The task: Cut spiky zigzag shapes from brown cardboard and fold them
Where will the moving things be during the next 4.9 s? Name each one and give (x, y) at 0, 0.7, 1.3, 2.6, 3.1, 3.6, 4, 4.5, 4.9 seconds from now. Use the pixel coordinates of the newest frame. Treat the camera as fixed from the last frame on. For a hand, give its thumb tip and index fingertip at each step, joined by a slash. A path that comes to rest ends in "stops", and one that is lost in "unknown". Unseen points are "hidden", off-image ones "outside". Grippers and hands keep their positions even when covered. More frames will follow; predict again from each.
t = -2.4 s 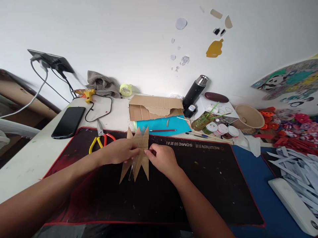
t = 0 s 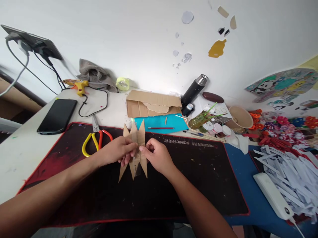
spiky zigzag cardboard piece: (135, 149) (141, 141) (151, 134) (158, 135) (158, 135) (156, 139) (156, 138) (158, 138) (161, 136)
clear plastic ruler: (138, 154) (131, 160) stops
left hand: (139, 146)/(132, 155) (130, 120)/(125, 116) (145, 124)/(139, 125) (161, 124)/(151, 131) (159, 125)/(149, 132) (160, 122)/(150, 130) (159, 123)/(150, 130) (159, 124)/(151, 132) (160, 128)/(151, 135)
right hand: (141, 148)/(148, 152) (149, 137)/(155, 139) (170, 124)/(162, 131) (165, 124)/(161, 127) (160, 126)/(158, 126) (163, 125)/(158, 127) (163, 125)/(159, 127) (164, 124)/(161, 126) (169, 123)/(167, 129)

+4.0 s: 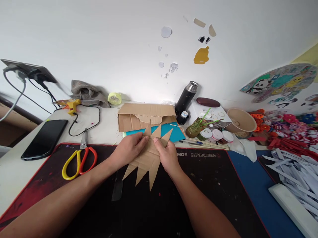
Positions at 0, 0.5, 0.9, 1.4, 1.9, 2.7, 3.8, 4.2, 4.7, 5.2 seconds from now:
spiky zigzag cardboard piece: (148, 153) (150, 152) (154, 150) (151, 153) (154, 151) (159, 147) (155, 150) (155, 149) (152, 152) (152, 153)
left hand: (149, 136)/(141, 145) (150, 137)/(143, 147) (151, 141)/(142, 150) (153, 140)/(143, 150) (150, 142)/(143, 150) (155, 146)/(148, 156) (153, 146)/(144, 153) (153, 145)/(143, 153) (150, 145)/(142, 151) (151, 143)/(144, 149)
right hand: (154, 137)/(152, 140) (156, 137)/(154, 138) (162, 135)/(160, 142) (158, 137)/(156, 140) (159, 137)/(158, 140) (167, 132)/(164, 136) (161, 135)/(159, 140) (159, 136)/(157, 139) (155, 139)/(154, 143) (155, 139)/(153, 141)

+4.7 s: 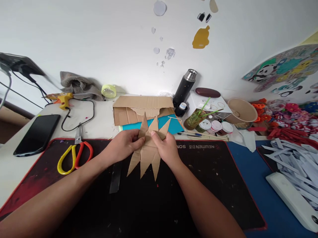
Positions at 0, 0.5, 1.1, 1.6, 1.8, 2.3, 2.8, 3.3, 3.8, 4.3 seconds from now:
spiky zigzag cardboard piece: (149, 145) (148, 146) (148, 149) (146, 149) (147, 148) (153, 143) (156, 140) (157, 140) (153, 141) (154, 142)
left hand: (146, 138)/(138, 144) (147, 136)/(141, 143) (144, 138)/(137, 143) (146, 137)/(140, 143) (145, 136)/(137, 142) (147, 142)/(139, 147) (149, 143)/(141, 150) (150, 145)/(148, 152) (147, 147)/(140, 152) (148, 146)/(143, 151)
right hand: (152, 132)/(150, 136) (152, 132)/(150, 134) (149, 135)/(148, 137) (148, 135)/(147, 136) (149, 134)/(149, 135) (156, 129)/(155, 135) (161, 126)/(159, 130) (162, 126)/(160, 129) (157, 129)/(157, 136) (157, 127)/(157, 135)

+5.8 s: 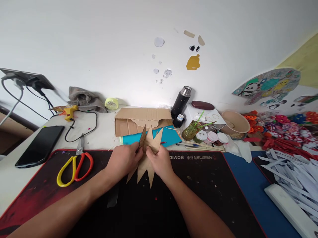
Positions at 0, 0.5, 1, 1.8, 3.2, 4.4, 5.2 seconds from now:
spiky zigzag cardboard piece: (147, 154) (147, 156) (148, 153) (149, 151) stops
left hand: (141, 147)/(135, 154) (146, 149)/(141, 157) (141, 148)/(135, 154) (144, 152)/(137, 158) (141, 161)/(140, 162) (143, 162)/(142, 164) (147, 157)/(142, 162)
right hand: (145, 147)/(145, 144) (148, 145)/(146, 144) (145, 148)/(144, 146) (150, 144)/(149, 145) (153, 143)/(154, 147) stops

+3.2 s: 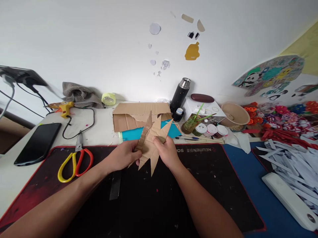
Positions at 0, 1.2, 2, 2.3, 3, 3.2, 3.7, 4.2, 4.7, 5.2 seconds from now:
spiky zigzag cardboard piece: (150, 143) (151, 143) (150, 144) (151, 143) (145, 147) (143, 148) (143, 150) (145, 148) (146, 148) (137, 152)
left hand: (141, 155)/(140, 156) (143, 156)/(142, 158) (147, 151)/(142, 156) (147, 155)/(146, 157) (143, 136)/(146, 139) (142, 134)/(145, 138) (140, 132)/(145, 137) (141, 135)/(145, 139) (142, 135)/(144, 140) (140, 135)/(138, 139)
right hand: (153, 137)/(154, 141) (153, 137)/(154, 141) (153, 137)/(153, 140) (154, 135)/(153, 137) (147, 140)/(145, 138) (147, 139)/(146, 141) (153, 133)/(154, 141) (155, 132)/(154, 140) (156, 131)/(156, 141) (163, 126)/(158, 134)

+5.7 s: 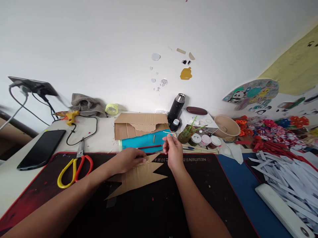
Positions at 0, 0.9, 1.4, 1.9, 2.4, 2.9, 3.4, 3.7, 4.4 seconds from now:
spiky zigzag cardboard piece: (138, 175) (140, 173) (143, 170) (141, 167) stops
clear plastic ruler: (113, 188) (113, 188) (113, 188) (113, 188) (113, 188) (113, 188) (108, 160) (107, 159) (105, 157)
red pencil: (149, 147) (147, 147) (161, 133) (165, 132) (163, 135) (157, 139) (156, 152) (152, 157) (149, 160)
left hand: (148, 159)/(148, 163) (125, 163)/(127, 159) (137, 184)/(142, 161) (121, 155)/(120, 149) (123, 169)/(124, 154) (123, 168)/(122, 151) (110, 163)/(113, 150) (106, 161)/(110, 152) (105, 159)/(108, 152)
right hand: (169, 132)/(163, 140) (154, 147)/(153, 147) (162, 136)/(164, 137) (166, 134)/(164, 137) (165, 134)/(163, 139) (157, 137)/(156, 144) (150, 146)/(147, 149) (145, 156)/(144, 153) (144, 157)/(142, 158)

